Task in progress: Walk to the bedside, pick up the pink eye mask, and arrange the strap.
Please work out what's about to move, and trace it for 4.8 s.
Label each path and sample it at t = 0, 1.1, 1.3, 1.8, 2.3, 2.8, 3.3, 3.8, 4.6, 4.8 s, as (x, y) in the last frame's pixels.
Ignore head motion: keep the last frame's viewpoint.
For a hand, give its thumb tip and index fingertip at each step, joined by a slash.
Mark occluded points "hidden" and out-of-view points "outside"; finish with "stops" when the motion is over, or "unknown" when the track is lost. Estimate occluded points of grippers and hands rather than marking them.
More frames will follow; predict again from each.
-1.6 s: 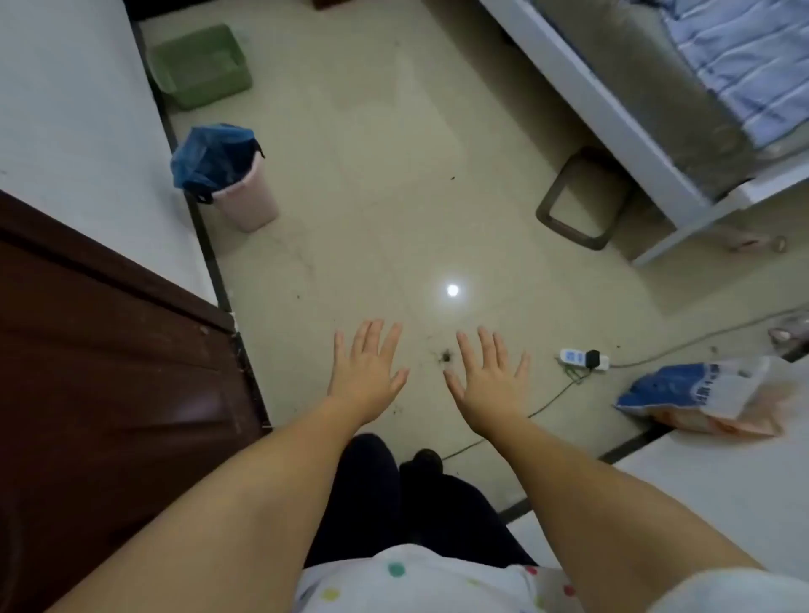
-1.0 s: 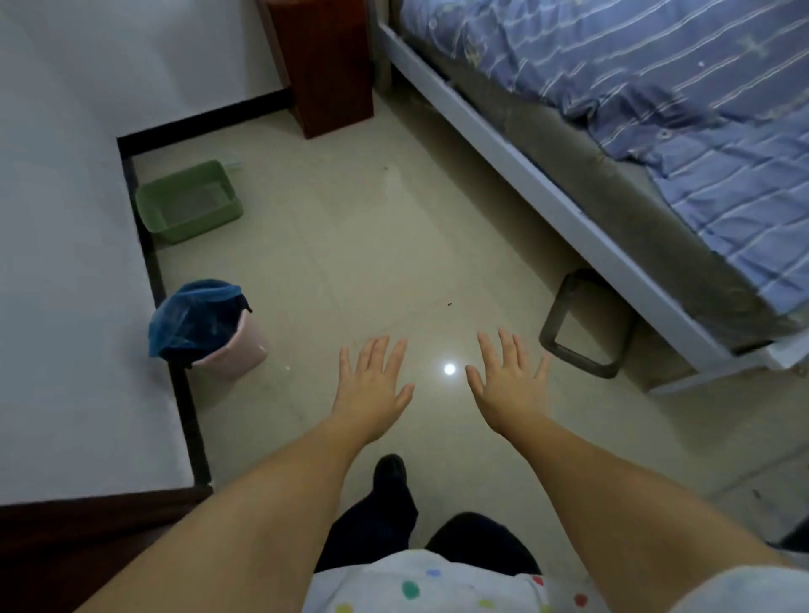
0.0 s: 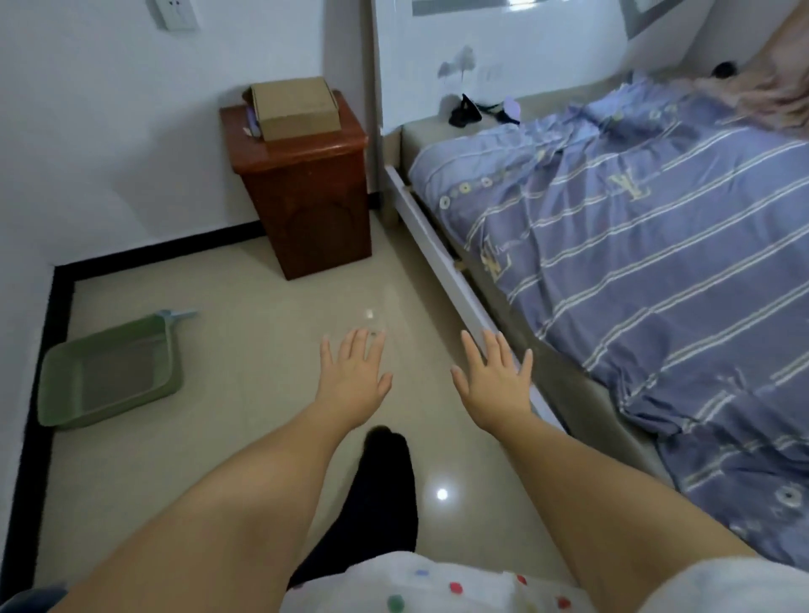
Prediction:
pink eye mask: (464, 112) (464, 112) (464, 112) (466, 110) (466, 53) outside outside outside outside outside
left hand: (387, 368)/(378, 325) (453, 115)/(449, 111) (467, 108)/(459, 115) (461, 108)/(463, 112) (461, 43)/(466, 59) outside outside outside outside (374, 49)/(375, 67)
right hand: (457, 364)/(468, 330) (477, 125)/(485, 120) (466, 146)/(474, 144) (460, 154)/(468, 152) (479, 36)/(474, 50) outside outside outside outside outside

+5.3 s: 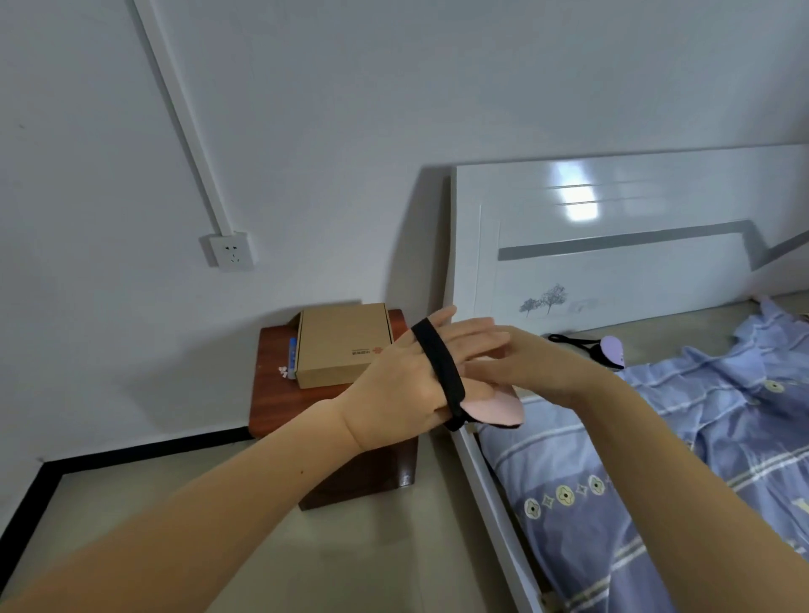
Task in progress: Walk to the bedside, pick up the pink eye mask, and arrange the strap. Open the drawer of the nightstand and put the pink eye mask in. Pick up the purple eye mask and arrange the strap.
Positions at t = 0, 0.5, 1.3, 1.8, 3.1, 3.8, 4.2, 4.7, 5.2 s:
pink eye mask: (493, 406) (510, 434) (417, 363) (396, 481) (427, 519) (331, 486) (323, 482) hidden hidden
wooden nightstand drawer: (314, 430) (314, 430) (314, 430) (314, 430) (343, 447) (368, 465) stops
left hand: (479, 389)/(497, 373) (462, 412)/(479, 400) (390, 370)/(397, 364) (318, 452)/(322, 458) (278, 530)/(272, 505) (305, 464)/(302, 463) (301, 470)/(286, 465) (402, 358)/(399, 343) (590, 346)/(579, 323)
right hand: (450, 365)/(437, 357) (450, 358)/(438, 372) (427, 353)/(420, 351) (389, 455)/(388, 459) (416, 487)/(415, 485) (328, 457)/(331, 458) (330, 461)/(336, 450) (438, 364)/(448, 349) (642, 357)/(653, 345)

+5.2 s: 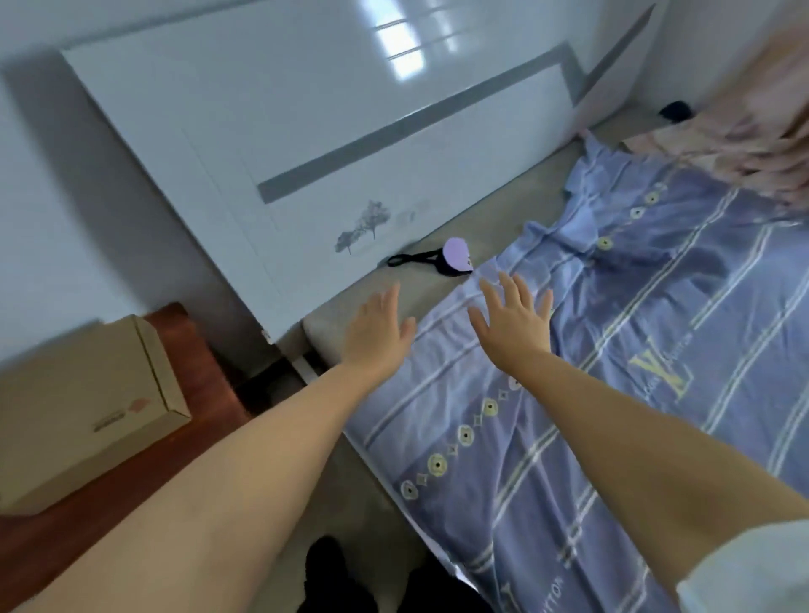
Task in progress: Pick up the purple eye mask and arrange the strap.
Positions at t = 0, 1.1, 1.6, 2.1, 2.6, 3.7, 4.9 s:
purple eye mask: (455, 257) (471, 253) (470, 309) (323, 460) outside outside outside
left hand: (409, 316)/(391, 282) (459, 261)/(468, 257) (428, 269)/(424, 287) (292, 466)/(304, 435) outside outside outside
right hand: (474, 306)/(485, 279) (495, 313)/(500, 307) (494, 300)/(496, 314) (318, 394)/(322, 364) outside outside outside

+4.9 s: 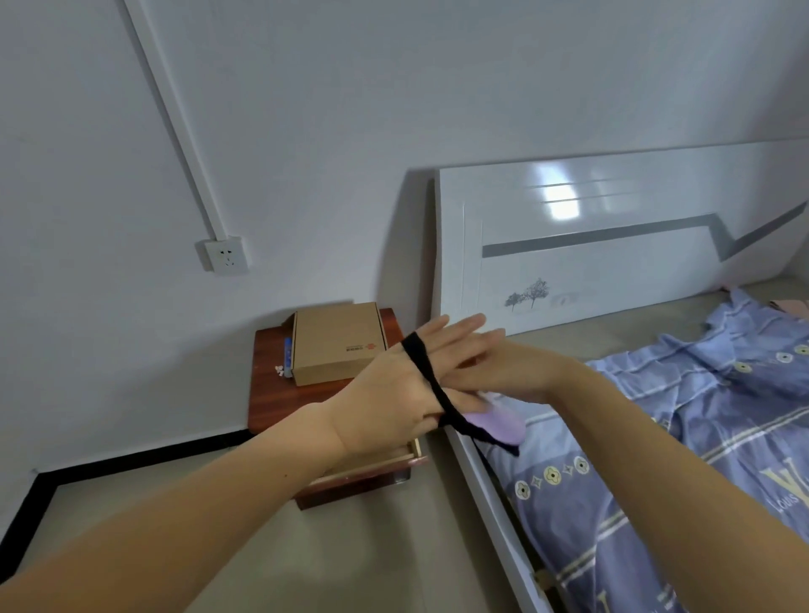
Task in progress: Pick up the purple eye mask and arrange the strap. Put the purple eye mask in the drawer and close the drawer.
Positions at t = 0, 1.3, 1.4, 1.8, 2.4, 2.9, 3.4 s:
purple eye mask: (497, 421) (410, 420) (393, 446) (356, 444) (361, 438) (361, 438) hidden
wooden nightstand drawer: (369, 468) (369, 468) (369, 468) (369, 468) (369, 468) (350, 463) (347, 430)
left hand: (473, 397)/(499, 385) (381, 418)/(389, 415) (369, 444)/(378, 438) (336, 442)/(340, 448) (334, 453)/(340, 454) (306, 489)/(297, 488) (300, 429)/(303, 421)
right hand: (433, 374)/(420, 375) (419, 404)/(419, 414) (404, 433)/(408, 442) (371, 436)/(370, 444) (383, 437)/(380, 444) (396, 459)/(391, 458) (382, 413)/(384, 405)

